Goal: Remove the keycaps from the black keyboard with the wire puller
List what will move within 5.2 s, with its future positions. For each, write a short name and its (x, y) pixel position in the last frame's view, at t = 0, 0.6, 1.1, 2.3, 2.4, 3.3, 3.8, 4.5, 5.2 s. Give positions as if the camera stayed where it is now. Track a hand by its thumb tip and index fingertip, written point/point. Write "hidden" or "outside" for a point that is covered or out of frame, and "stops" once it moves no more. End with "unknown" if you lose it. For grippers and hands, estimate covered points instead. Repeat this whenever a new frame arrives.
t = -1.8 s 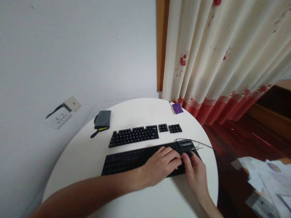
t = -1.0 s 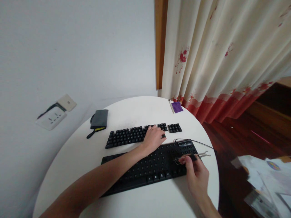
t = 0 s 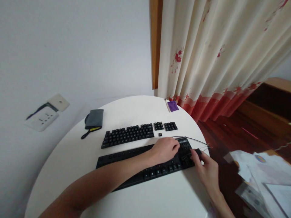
wire keycap puller with black handle: (197, 152) (192, 153) (190, 155) (193, 151) (193, 151) (196, 151) (196, 151) (195, 151) (203, 151)
left hand: (178, 147)/(178, 151) (178, 149)/(180, 153) (178, 149)/(180, 153) (181, 151)/(184, 147) (182, 152)/(184, 148) (171, 135)/(170, 134) (169, 135)/(169, 133) (169, 135)/(167, 127) (168, 130)/(169, 127)
right hand: (191, 152)/(190, 154) (187, 153)/(187, 155) (184, 156)/(184, 156) (187, 149)/(184, 148) (187, 149)/(184, 148) (190, 148)/(186, 148) (190, 148)/(185, 149) (189, 149)/(185, 149) (196, 149)/(193, 151)

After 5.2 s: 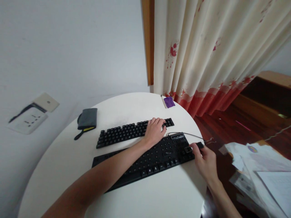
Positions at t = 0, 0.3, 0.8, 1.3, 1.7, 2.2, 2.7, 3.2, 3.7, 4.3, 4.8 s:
wire keycap puller with black handle: (199, 146) (190, 149) (195, 145) (188, 135) (187, 137) (190, 138) (194, 145) (195, 146) (196, 148) stops
black keycap: hidden hidden hidden (176, 135) (176, 138) (177, 135) (178, 133) (178, 131) (169, 132) (168, 128) (167, 128)
left hand: (165, 127)/(166, 124) (164, 127)/(166, 124) (164, 126)/(166, 125) (177, 139)/(178, 133) (177, 140)/(179, 136) (179, 143)/(181, 143) (183, 152)/(185, 150) (180, 133)/(182, 132) (172, 133)/(171, 132) (170, 131)/(170, 127) (169, 130)/(169, 123)
right hand: (192, 144)/(190, 147) (184, 149)/(186, 156) (189, 144)/(187, 149) (182, 133)/(178, 136) (182, 135)/(178, 136) (184, 137)/(181, 141) (188, 144)/(184, 145) (189, 144)/(183, 146) (189, 145)/(184, 146) stops

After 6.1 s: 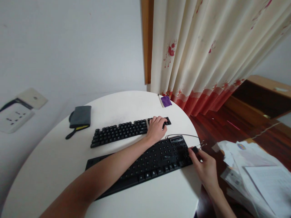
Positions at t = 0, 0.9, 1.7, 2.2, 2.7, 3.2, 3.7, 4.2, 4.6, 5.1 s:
wire keycap puller with black handle: (195, 150) (198, 140) (186, 130) (190, 132) (190, 133) (189, 132) (189, 133) (189, 133) (203, 136) (198, 152)
black keycap: hidden hidden (176, 135) (169, 127) (168, 128) (167, 127) (167, 126) (167, 127) (167, 127) hidden
left hand: (165, 126)/(167, 122) (176, 131)/(177, 131) (176, 136)/(178, 135) (170, 128)/(170, 128) (170, 129)/(170, 129) (168, 129)/(169, 122) (169, 128)/(168, 119) (165, 128)/(165, 116) (165, 129)/(165, 116) (166, 124)/(169, 119)
right hand: (189, 151)/(190, 156) (192, 138)/(189, 141) (182, 129)/(180, 134) (185, 129)/(181, 131) (184, 129)/(180, 132) (184, 130)/(180, 133) (184, 130)/(180, 133) (184, 130)/(180, 133) (197, 132)/(193, 133) (192, 151)/(192, 154)

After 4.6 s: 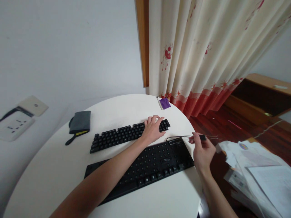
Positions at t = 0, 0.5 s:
wire keycap puller with black handle: (202, 138) (198, 154)
right hand: (195, 134)/(192, 135) (192, 153)/(192, 156)

